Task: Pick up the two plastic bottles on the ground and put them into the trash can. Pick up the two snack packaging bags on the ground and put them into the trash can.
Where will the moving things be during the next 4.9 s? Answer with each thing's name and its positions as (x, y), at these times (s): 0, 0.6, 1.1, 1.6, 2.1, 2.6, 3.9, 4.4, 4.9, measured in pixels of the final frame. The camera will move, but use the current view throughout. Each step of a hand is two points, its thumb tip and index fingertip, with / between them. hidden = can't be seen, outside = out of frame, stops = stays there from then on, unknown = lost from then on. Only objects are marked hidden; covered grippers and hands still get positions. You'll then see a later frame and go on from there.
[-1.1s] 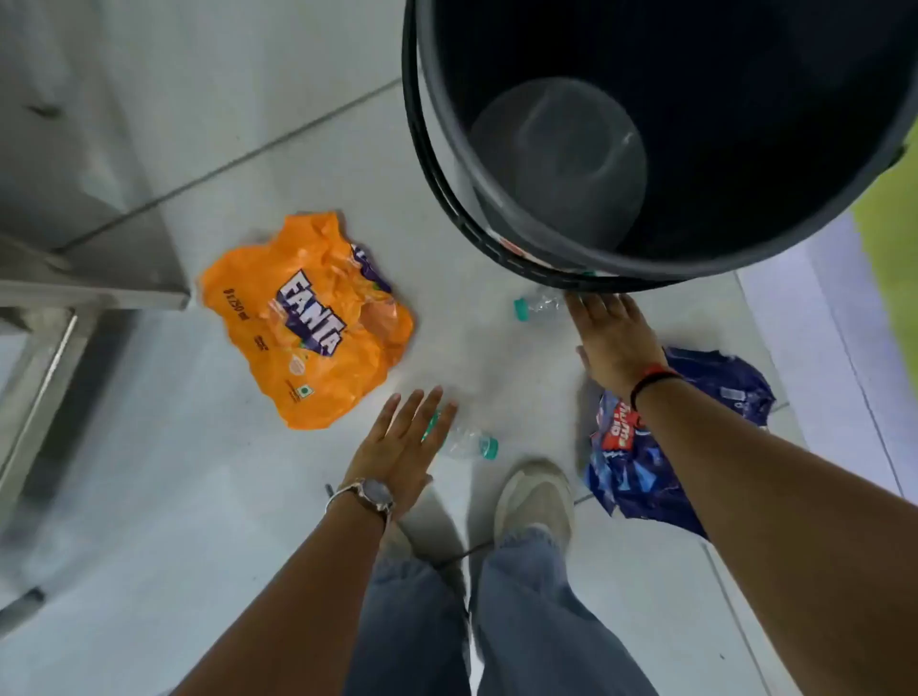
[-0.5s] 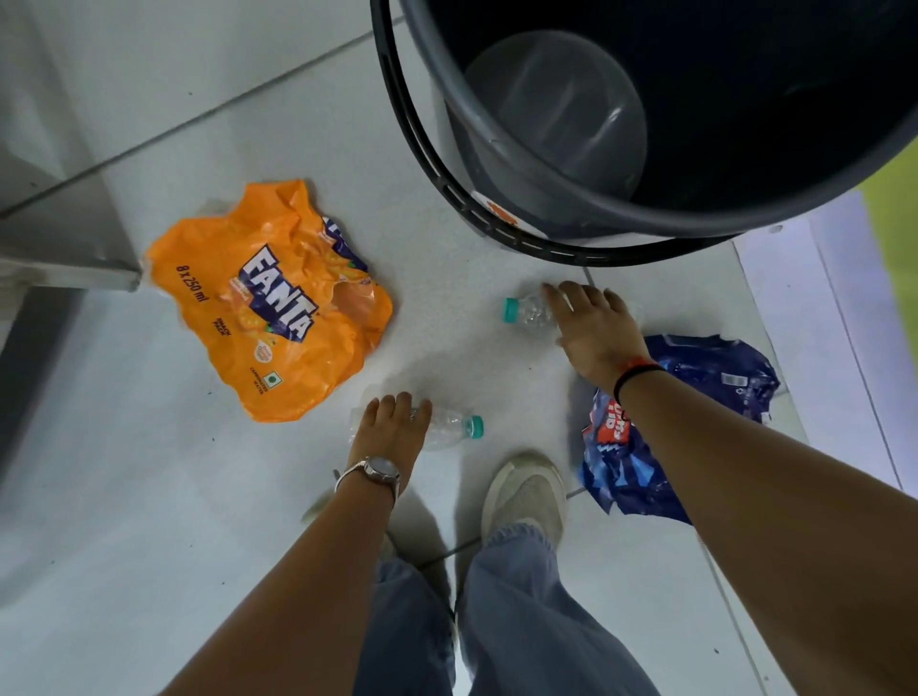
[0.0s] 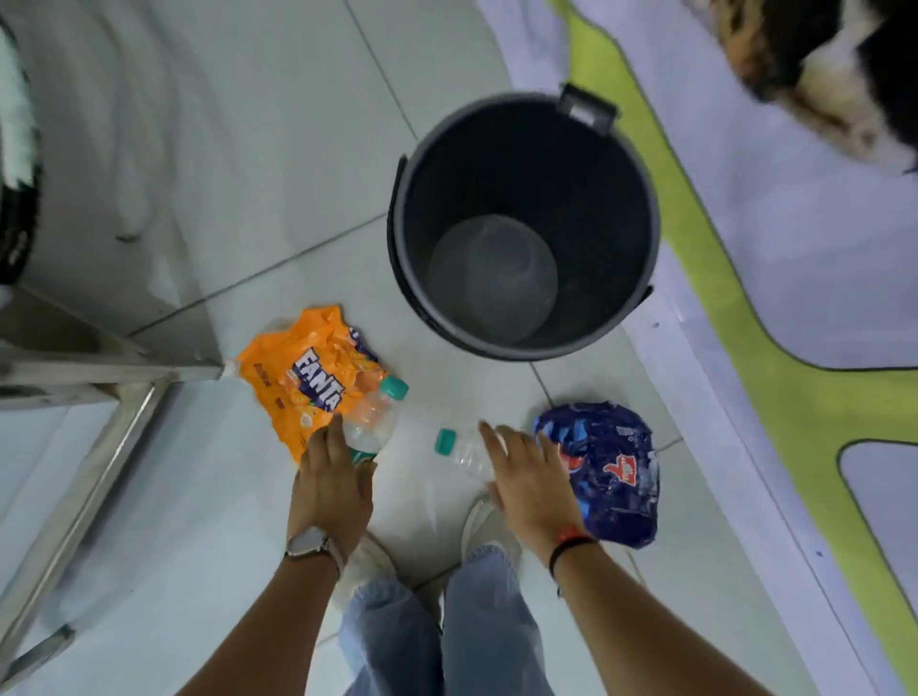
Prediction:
clear plastic bottle with teal cap: (369, 425) (443, 211) (525, 261) stops
clear plastic bottle with teal cap: (480, 456) (573, 249) (557, 240) (482, 296) stops
blue Thums Up packaging bag: (602, 471) (602, 471) (602, 471) (602, 471) (607, 475) (585, 458) (314, 394) (316, 400) (273, 315)
orange Fanta packaging bag: (311, 379) (311, 379) (311, 379) (311, 379) (311, 379) (311, 379) (311, 379) (310, 398) (264, 310)
left hand: (368, 465)/(335, 415) (468, 204)/(415, 154) (472, 243)/(442, 177) (642, 406)/(661, 358) (565, 437)/(596, 415) (527, 439)/(533, 413) (269, 407)/(275, 413) (261, 422)/(273, 418) (185, 307)/(195, 320)
right hand: (488, 489)/(485, 422) (554, 222)/(624, 188) (552, 222)/(613, 188) (660, 446)/(692, 422) (578, 511)/(595, 512) (581, 502)/(597, 505) (352, 402)/(366, 372) (366, 410)/(374, 378) (363, 353)/(385, 293)

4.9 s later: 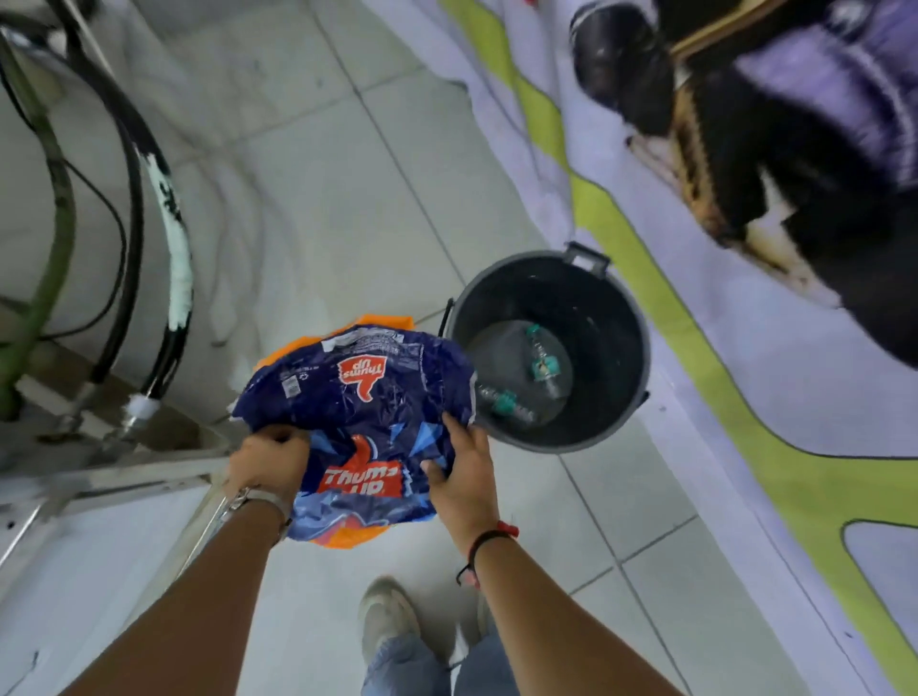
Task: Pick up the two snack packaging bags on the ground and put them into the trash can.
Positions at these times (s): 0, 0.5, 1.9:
blue Thums Up packaging bag: (361, 428) (554, 336) (541, 349)
orange Fanta packaging bag: (351, 422) (534, 335) (517, 409)
left hand: (308, 428)/(305, 432) (489, 342)/(496, 316) (512, 357)/(525, 299)
right hand: (428, 458)/(443, 410) (604, 380)/(625, 342) (553, 368)/(557, 326)

